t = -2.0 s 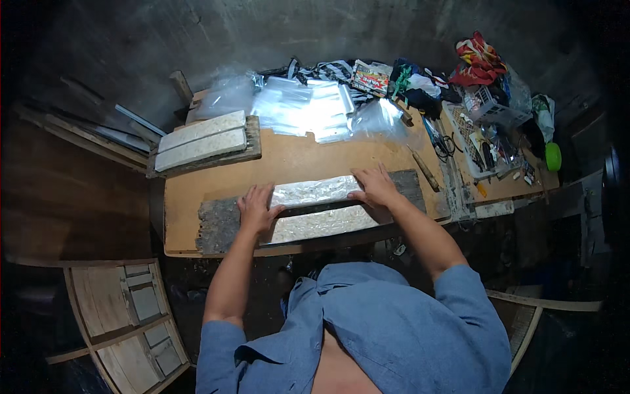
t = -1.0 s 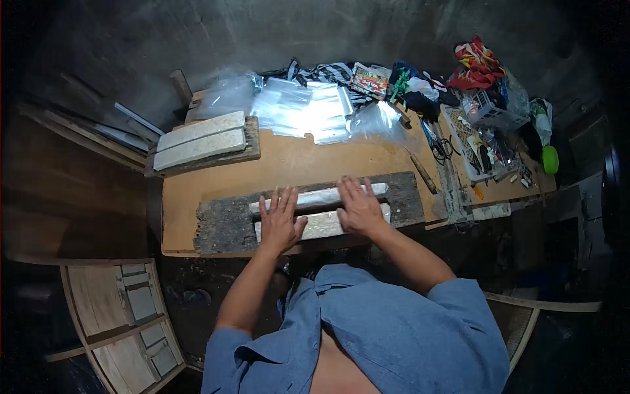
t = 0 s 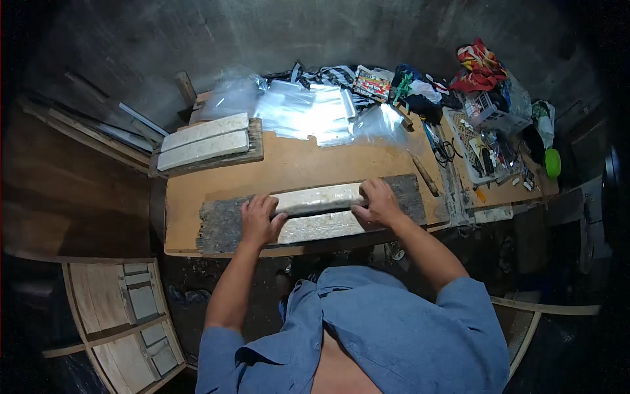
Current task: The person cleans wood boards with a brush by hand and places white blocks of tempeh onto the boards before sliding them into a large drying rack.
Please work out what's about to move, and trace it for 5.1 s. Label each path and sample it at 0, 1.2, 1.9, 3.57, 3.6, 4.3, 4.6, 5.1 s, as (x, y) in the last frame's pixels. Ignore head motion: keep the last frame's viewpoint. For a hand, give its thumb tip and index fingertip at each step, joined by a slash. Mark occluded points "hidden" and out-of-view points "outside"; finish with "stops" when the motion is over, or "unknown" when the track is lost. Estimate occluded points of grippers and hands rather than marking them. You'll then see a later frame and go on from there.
short brown wooden hand tool: (425, 175) (425, 175) (425, 175) (409, 189) (408, 189) (412, 222) (401, 217) (346, 229)
left hand: (282, 217)/(274, 201) (271, 219)/(266, 190) (275, 239)/(264, 211) (265, 242)/(245, 220) (265, 242)/(244, 220) (266, 253)/(248, 234) (270, 254)/(251, 236) (274, 257)/(254, 239)
right hand: (358, 204)/(364, 192) (373, 202)/(367, 175) (373, 220)/(374, 193) (401, 200)/(398, 198) (400, 200)/(397, 198) (418, 223)/(427, 217) (402, 223)/(412, 216) (353, 230)/(363, 217)

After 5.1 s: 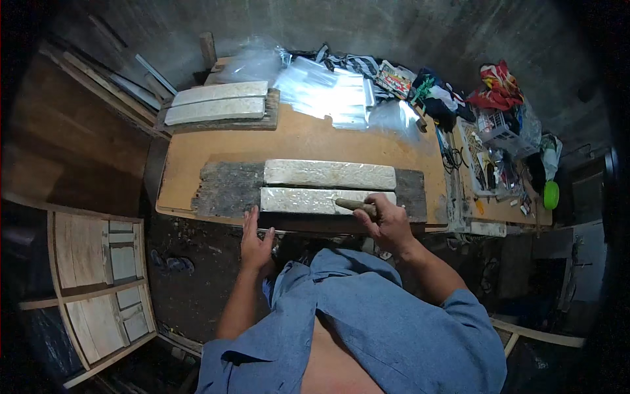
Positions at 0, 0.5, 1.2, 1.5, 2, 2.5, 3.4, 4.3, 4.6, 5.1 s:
short brown wooden hand tool: (358, 206) (310, 191) (305, 174) (345, 164) (374, 177) (406, 182) (391, 174) (295, 166) (297, 191) (361, 200)
left hand: (271, 229)/(254, 207) (267, 241)/(250, 219) (271, 246)/(255, 225) (272, 244)/(257, 223) (274, 243)/(256, 220) (272, 240)/(254, 217) (266, 240)/(246, 218) (257, 248)/(234, 229) (260, 245)/(239, 226) (265, 205)/(252, 184)
right hand: (360, 211)/(373, 201) (317, 198)/(328, 185) (314, 167)/(324, 159) (348, 165)/(355, 162) (386, 173)/(393, 171) (411, 182)/(417, 180) (390, 176)/(399, 170) (296, 170)/(304, 161) (306, 195)/(312, 186) (368, 204)/(375, 197)

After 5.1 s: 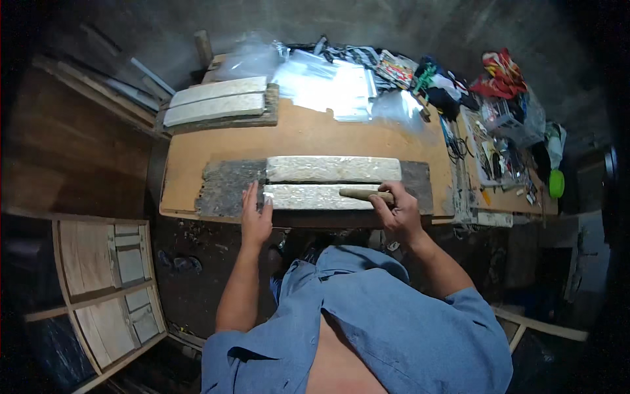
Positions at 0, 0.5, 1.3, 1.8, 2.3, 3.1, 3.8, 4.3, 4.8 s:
long white wrapped tempeh block: (335, 168) (335, 168) (335, 169) (334, 169) (331, 172) (331, 172) (331, 172) (330, 179) (316, 190)
long white wrapped tempeh block: (332, 197) (332, 197) (337, 197) (332, 199) (332, 199) (332, 199) (332, 199) (325, 206) (318, 219)
dark weathered wooden board with a jagged end: (315, 185) (315, 185) (315, 185) (315, 185) (315, 185) (315, 185) (306, 190) (302, 193) (291, 209)
short brown wooden hand tool: (366, 195) (416, 199) (408, 166) (404, 170) (404, 136) (399, 129) stops
left hand: (269, 202)/(255, 181) (264, 202)/(248, 182) (276, 183)/(264, 171) (278, 178)/(264, 168) (269, 193)/(247, 173) (294, 231)/(281, 220) (292, 234)/(283, 222) (289, 218)/(291, 209) (284, 236)/(283, 227)
right hand: (374, 198)/(381, 191) (423, 201)/(429, 199) (403, 169)/(406, 161) (394, 173)/(397, 166) (405, 137)/(406, 128) (419, 154)/(420, 149) (430, 195)/(429, 200) (428, 200)/(418, 201) (428, 194)/(416, 196)

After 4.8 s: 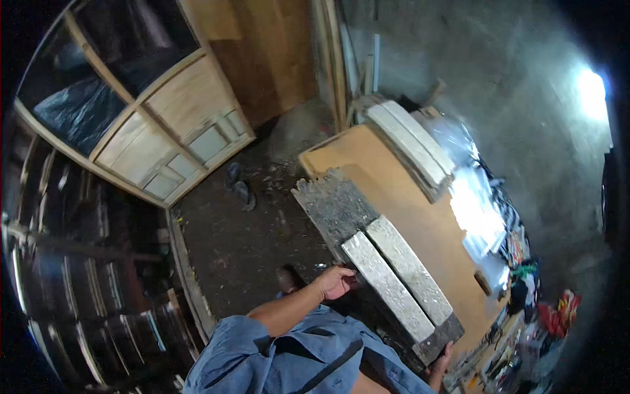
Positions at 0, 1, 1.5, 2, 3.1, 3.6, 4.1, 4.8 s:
long white wrapped tempeh block: (411, 270) (216, 214) (161, 195) (122, 167) (60, 191) (54, 199) (47, 198) hidden
long white wrapped tempeh block: (389, 287) (219, 242) (166, 219) (125, 186) (64, 204) (58, 214) (50, 214) hidden
dark weathered wooden board with a jagged end: (378, 261) (207, 232) (166, 216) (130, 190) (72, 200) (70, 210) (64, 212) (60, 222)
left hand: (352, 271)/(359, 265) (196, 260)/(194, 247) (153, 242)/(151, 234) (115, 213)/(115, 208) (67, 214)/(69, 209) (66, 222)/(69, 219) (65, 228)/(68, 232) (70, 238)/(74, 245)
right hand: (452, 341)/(443, 335) (347, 214)/(339, 217) (261, 176)/(256, 175) (202, 140)/(199, 141) (90, 180)/(92, 182) (82, 199)/(83, 203) (72, 217)/(71, 221) (66, 230)/(66, 233)

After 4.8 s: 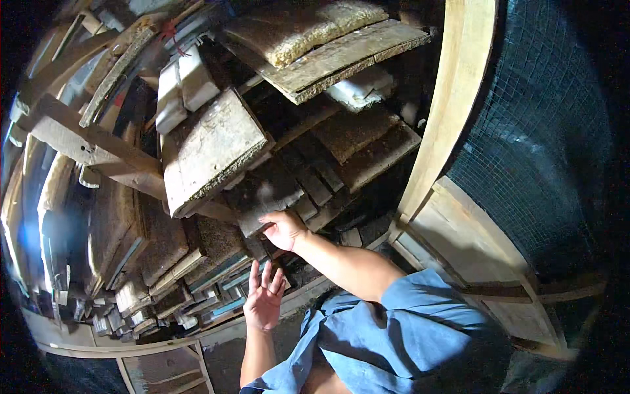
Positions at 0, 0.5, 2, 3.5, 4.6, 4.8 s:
tray of plastic-covered white tempeh: (360, 89) (360, 89) (360, 109) (400, 273) (400, 335) (401, 335)
left hand: (261, 290)/(255, 260) (264, 293)/(259, 265) (283, 296)/(283, 266) (308, 297)/(339, 278) (331, 308)/(366, 303) (343, 315)/(370, 308)
right hand: (263, 214)/(260, 213) (283, 211)/(280, 212) (369, 135)/(366, 128) (413, 368)/(420, 331) (419, 384)/(425, 360) (417, 387)/(425, 364)

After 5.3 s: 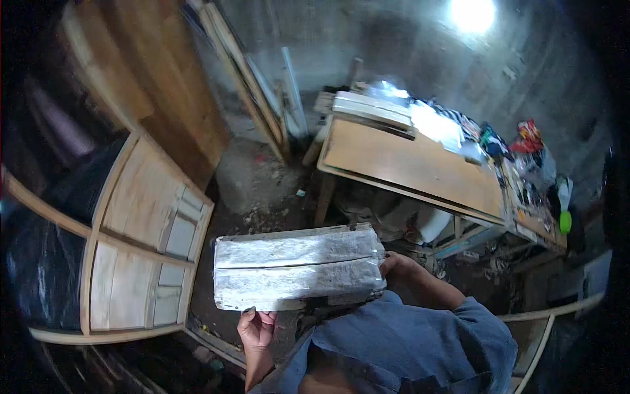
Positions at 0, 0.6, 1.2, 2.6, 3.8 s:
tray of plastic-covered white tempeh: (298, 268) (351, 258) (360, 204) stops
left hand: (253, 314)/(250, 293) (283, 269)/(288, 257) (305, 233)/(306, 231) (307, 244)/(305, 245) (332, 258)/(326, 261)
right hand: (381, 274)/(359, 261) (407, 263)/(393, 245) (403, 228)/(397, 215) (462, 237)/(464, 236) (458, 197)/(464, 190)

